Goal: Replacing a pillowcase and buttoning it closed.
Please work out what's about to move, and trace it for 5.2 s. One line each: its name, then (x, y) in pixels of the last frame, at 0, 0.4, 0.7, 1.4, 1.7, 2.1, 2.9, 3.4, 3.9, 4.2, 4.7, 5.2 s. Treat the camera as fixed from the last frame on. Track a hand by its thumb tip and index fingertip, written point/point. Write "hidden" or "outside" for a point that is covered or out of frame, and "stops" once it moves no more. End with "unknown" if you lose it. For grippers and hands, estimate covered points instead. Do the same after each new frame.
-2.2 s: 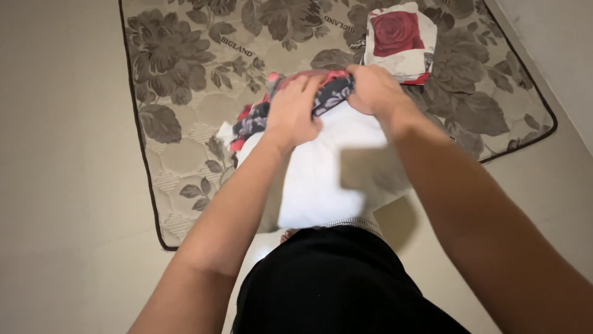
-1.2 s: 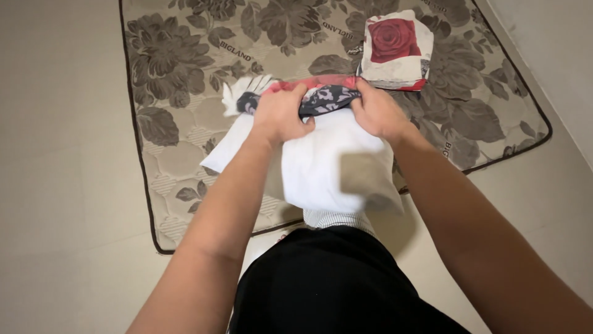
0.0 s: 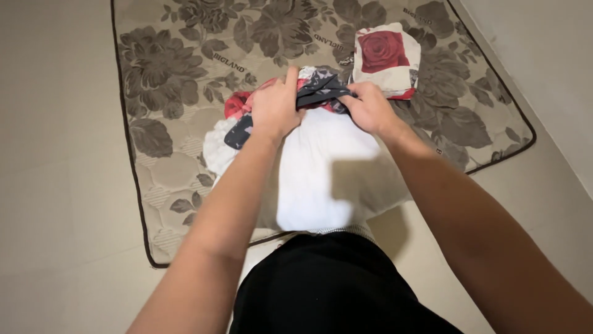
white pillow: (320, 169) (314, 167) (316, 170) (310, 166) (303, 165) (291, 145) (303, 134) (307, 115) (324, 102) (308, 99) (307, 89) (303, 131)
dark floral ruffled pillowcase: (310, 91) (307, 95) (310, 96) (289, 97) (288, 93) (293, 85) (309, 62) (324, 41) (343, 23) (323, 11) (318, 14) (319, 60)
left hand: (307, 112)/(293, 71) (291, 112)/(294, 75) (316, 103)/(330, 84) (318, 143)/(299, 113) (326, 147)/(311, 104) (283, 106)/(285, 98) (320, 95)/(311, 78) (302, 62)/(297, 57) (332, 61)/(326, 44) (314, 42)/(314, 38) (275, 24)/(289, 15) (281, 108)/(310, 70)
right hand: (340, 95)/(342, 97) (340, 113)/(343, 97) (365, 101)/(371, 90) (333, 111)/(335, 101) (330, 113)/(337, 108) (333, 130)/(320, 112) (335, 88)/(343, 77) (336, 68)/(338, 57) (356, 61)/(363, 41) (328, 78)/(330, 40) (328, 37)/(336, 27) (327, 97)/(329, 84)

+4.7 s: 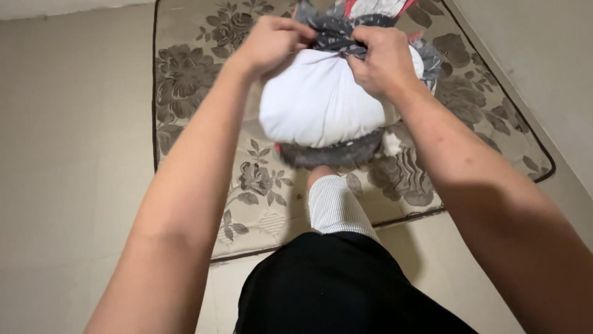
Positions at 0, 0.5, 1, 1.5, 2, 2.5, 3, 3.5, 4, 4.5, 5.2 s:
white pillow: (324, 100) (317, 140) (335, 153) (331, 155) (315, 141) (330, 98) (332, 109) (332, 157) (327, 179) (340, 180) (344, 165)
dark floral ruffled pillowcase: (338, 35) (337, 76) (349, 91) (339, 82) (320, 75) (343, 15) (357, 29) (352, 90) (338, 114) (350, 126) (353, 111)
left hand: (299, 43)/(312, 36) (299, 118)/(327, 86) (316, 124)/(324, 115) (320, 132)/(326, 115) (295, 93)/(305, 86) (297, 32)/(315, 14) (313, 54)/(325, 40) (323, 118)/(328, 107) (315, 158)/(318, 149) (320, 170)/(337, 147) (336, 138)/(336, 127)
right hand: (346, 54)/(353, 46) (342, 109)/(344, 98) (349, 135)/(352, 124) (352, 113)/(345, 104) (332, 110)/(331, 95) (333, 85)/(350, 23) (354, 100)/(360, 46) (340, 149)/(350, 117) (345, 161)/(341, 137) (364, 180)/(361, 146) (357, 172)/(364, 139)

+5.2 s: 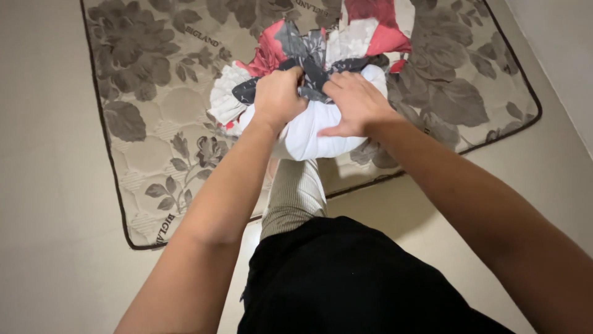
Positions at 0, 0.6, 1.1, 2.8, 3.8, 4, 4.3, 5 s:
white pillow: (310, 128) (328, 93) (313, 67) (302, 21) (302, 50) (300, 53) (289, 28) (286, 25)
dark floral ruffled pillowcase: (315, 65) (333, 16) outside (300, 65) (290, 7) (294, 0) outside (280, 96)
left hand: (301, 98)/(300, 86) (314, 46)/(320, 32) (283, 5)/outside outside (256, 39)/outside (264, 35)/outside outside outside
right hand: (323, 134)/(329, 96) (335, 51)/(351, 39) (327, 31)/(332, 10) unknown

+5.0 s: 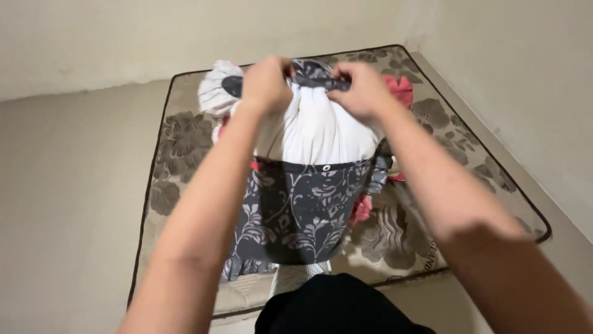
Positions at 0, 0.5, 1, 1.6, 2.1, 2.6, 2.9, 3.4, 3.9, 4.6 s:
white pillow: (310, 130) (322, 138) (324, 143) (330, 143) (334, 137) (332, 144) (332, 141) (337, 140) (341, 144) (348, 141)
dark floral ruffled pillowcase: (301, 181) (309, 184) (316, 176) (316, 176) (314, 172) (321, 176) (319, 174) (322, 173) (323, 177) (327, 174)
left hand: (285, 79)/(290, 71) (296, 115)/(307, 96) (303, 118)/(305, 112) (302, 124)/(302, 111) (316, 121)/(302, 102) (303, 127)/(304, 115) (301, 124)/(301, 116) (307, 125)/(301, 115) (332, 121)/(306, 114) (329, 126)/(320, 110)
right hand: (329, 93)/(333, 83) (354, 117)/(344, 96) (350, 121)/(344, 109) (346, 128)/(358, 112) (379, 119)/(362, 105) (365, 127)/(363, 119) (362, 126)/(366, 115) (375, 125)/(370, 113) (371, 125)/(378, 115) (383, 122)/(383, 107)

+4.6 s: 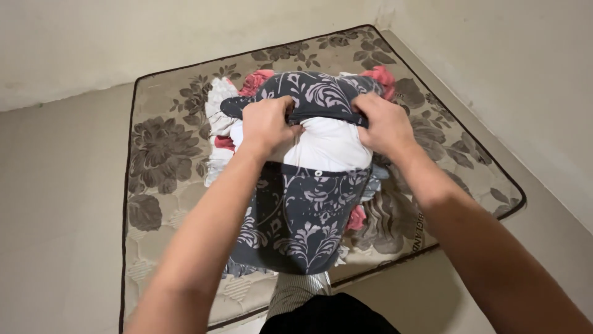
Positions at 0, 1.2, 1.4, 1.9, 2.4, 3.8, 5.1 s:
white pillow: (322, 145) (302, 151) (292, 152) (308, 152) (327, 159) (308, 142) (286, 137)
dark floral ruffled pillowcase: (304, 181) (303, 173) (296, 176) (303, 178) (308, 179) (303, 168) (308, 170)
left hand: (302, 130)/(292, 113) (288, 123)/(288, 107) (277, 118)/(276, 101) (280, 123)/(267, 131) (313, 153)/(303, 129) (282, 137)/(270, 145) (318, 155)/(315, 148)
right hand: (357, 123)/(356, 107) (301, 130)/(299, 106) (292, 126)/(297, 117) (289, 128)/(301, 117) (295, 117)/(300, 109) (322, 126)/(324, 121) (322, 127)/(323, 126)

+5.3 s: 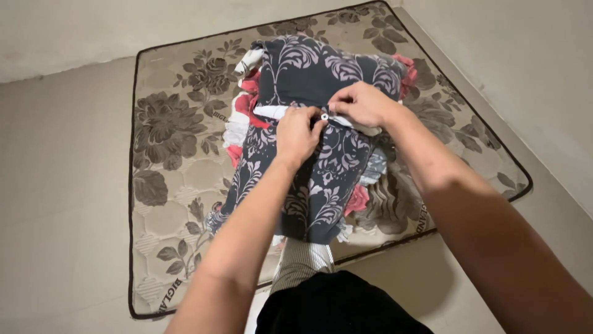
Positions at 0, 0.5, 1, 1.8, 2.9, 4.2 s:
white pillow: (273, 112) (273, 114) (275, 114) (310, 116) (286, 112) (331, 110)
dark floral ruffled pillowcase: (317, 141) (319, 142) (316, 142) (319, 145) (328, 157) (329, 160)
left hand: (324, 121)/(319, 115) (312, 109)/(317, 124) (311, 108)/(312, 123) (313, 137)/(315, 127) (343, 113)/(341, 109) (322, 130)/(320, 116)
right hand: (331, 107)/(330, 107) (327, 123)/(326, 119) (343, 123)/(347, 109) (345, 108)/(350, 106) (340, 96)/(347, 99) (346, 107)/(348, 107)

